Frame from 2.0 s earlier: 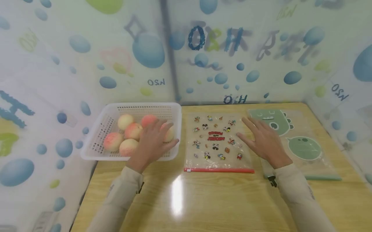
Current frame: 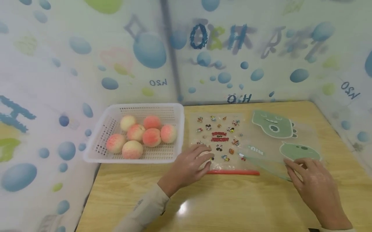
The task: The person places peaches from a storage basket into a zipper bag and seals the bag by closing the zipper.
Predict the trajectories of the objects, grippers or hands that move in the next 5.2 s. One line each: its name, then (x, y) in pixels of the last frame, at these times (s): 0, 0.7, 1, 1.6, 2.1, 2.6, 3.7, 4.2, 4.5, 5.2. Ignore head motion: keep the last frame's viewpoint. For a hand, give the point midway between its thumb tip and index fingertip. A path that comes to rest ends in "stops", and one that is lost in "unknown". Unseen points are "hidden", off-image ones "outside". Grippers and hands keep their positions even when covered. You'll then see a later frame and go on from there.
clear zipper bag with green dinosaur print: (282, 143) (269, 148) (269, 149) (269, 149) (269, 149) (279, 159) (279, 166) (272, 163) stops
left hand: (209, 161) (233, 165) (232, 156) (231, 154) (228, 150) (234, 149) (228, 151) (225, 149) (224, 150) (189, 133)
right hand: (283, 166) (252, 167) (256, 171) (267, 181) (276, 175) (270, 176) (247, 175) (253, 180) (251, 179) (247, 177)

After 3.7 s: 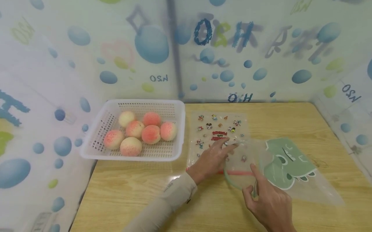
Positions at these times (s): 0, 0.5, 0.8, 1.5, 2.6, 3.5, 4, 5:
clear zipper bag with green dinosaur print: (280, 168) (274, 165) (276, 167) (275, 164) (272, 165) (273, 166) stops
left hand: (230, 151) (226, 149) (226, 149) (190, 132) (154, 132) stops
right hand: (250, 176) (256, 181) (253, 180) (248, 178) (245, 176) (245, 179) (242, 179) (244, 177)

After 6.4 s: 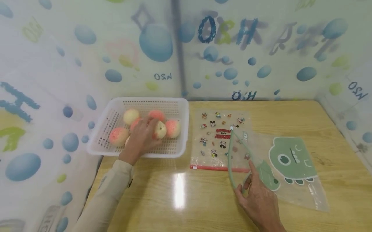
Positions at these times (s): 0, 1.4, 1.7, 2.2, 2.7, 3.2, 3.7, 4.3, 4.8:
clear zipper bag with green dinosaur print: (279, 167) (278, 169) (278, 169) (278, 168) (278, 168) (279, 168) (278, 166) (276, 162) (283, 160)
pink and yellow peach: (158, 130) (163, 132) (166, 133) (168, 133) (170, 133) (173, 134) (175, 134) stops
left hand: (156, 131) (161, 131) (163, 132) (164, 132) (168, 134) (171, 134) (173, 134) stops
right hand: (242, 173) (242, 172) (242, 172) (240, 171) (240, 170) (240, 172) (238, 172) (238, 178) (255, 176)

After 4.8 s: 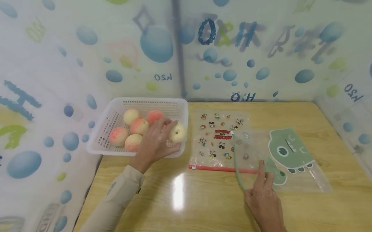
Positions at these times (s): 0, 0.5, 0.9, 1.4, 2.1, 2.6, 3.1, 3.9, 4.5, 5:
clear zipper bag with green dinosaur print: (281, 160) (275, 158) (272, 159) (270, 161) (269, 160) stops
pink and yellow peach: (177, 133) (178, 134) (181, 134) (184, 136) (218, 154) (241, 157) (253, 151) (265, 151) stops
left hand: (175, 132) (175, 133) (178, 133) (182, 135) (215, 157) (227, 161) (213, 159) (190, 145) (181, 136) (176, 131)
right hand: (254, 176) (250, 173) (247, 170) (242, 167) (240, 168) (244, 168) (248, 167) (245, 163) (243, 166) (241, 166)

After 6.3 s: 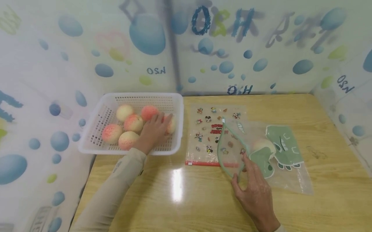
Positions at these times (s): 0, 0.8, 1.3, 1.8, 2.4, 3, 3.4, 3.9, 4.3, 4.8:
pink and yellow peach: (167, 125) (167, 127) (167, 130) (167, 130) (167, 129) (168, 125) (168, 123) (170, 121) (176, 123) (183, 127)
left hand: (168, 125) (166, 128) (166, 130) (166, 130) (167, 129) (166, 126) (167, 123) (169, 122) (175, 124) (181, 130)

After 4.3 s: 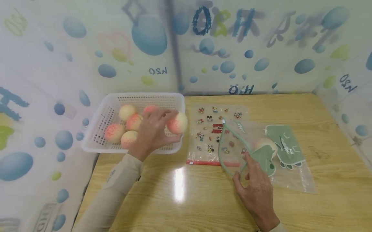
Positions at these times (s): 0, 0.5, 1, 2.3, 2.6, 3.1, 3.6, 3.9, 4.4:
pink and yellow peach: (177, 122) (184, 126) (194, 134) (221, 150) (225, 151) (231, 153) (249, 157) (245, 153) (237, 156)
left hand: (176, 124) (182, 129) (192, 137) (216, 154) (221, 154) (227, 156) (230, 158) (221, 157) (199, 149)
right hand: (240, 163) (239, 164) (240, 164) (239, 164) (238, 164) (238, 165) (246, 164) (248, 164) (240, 165)

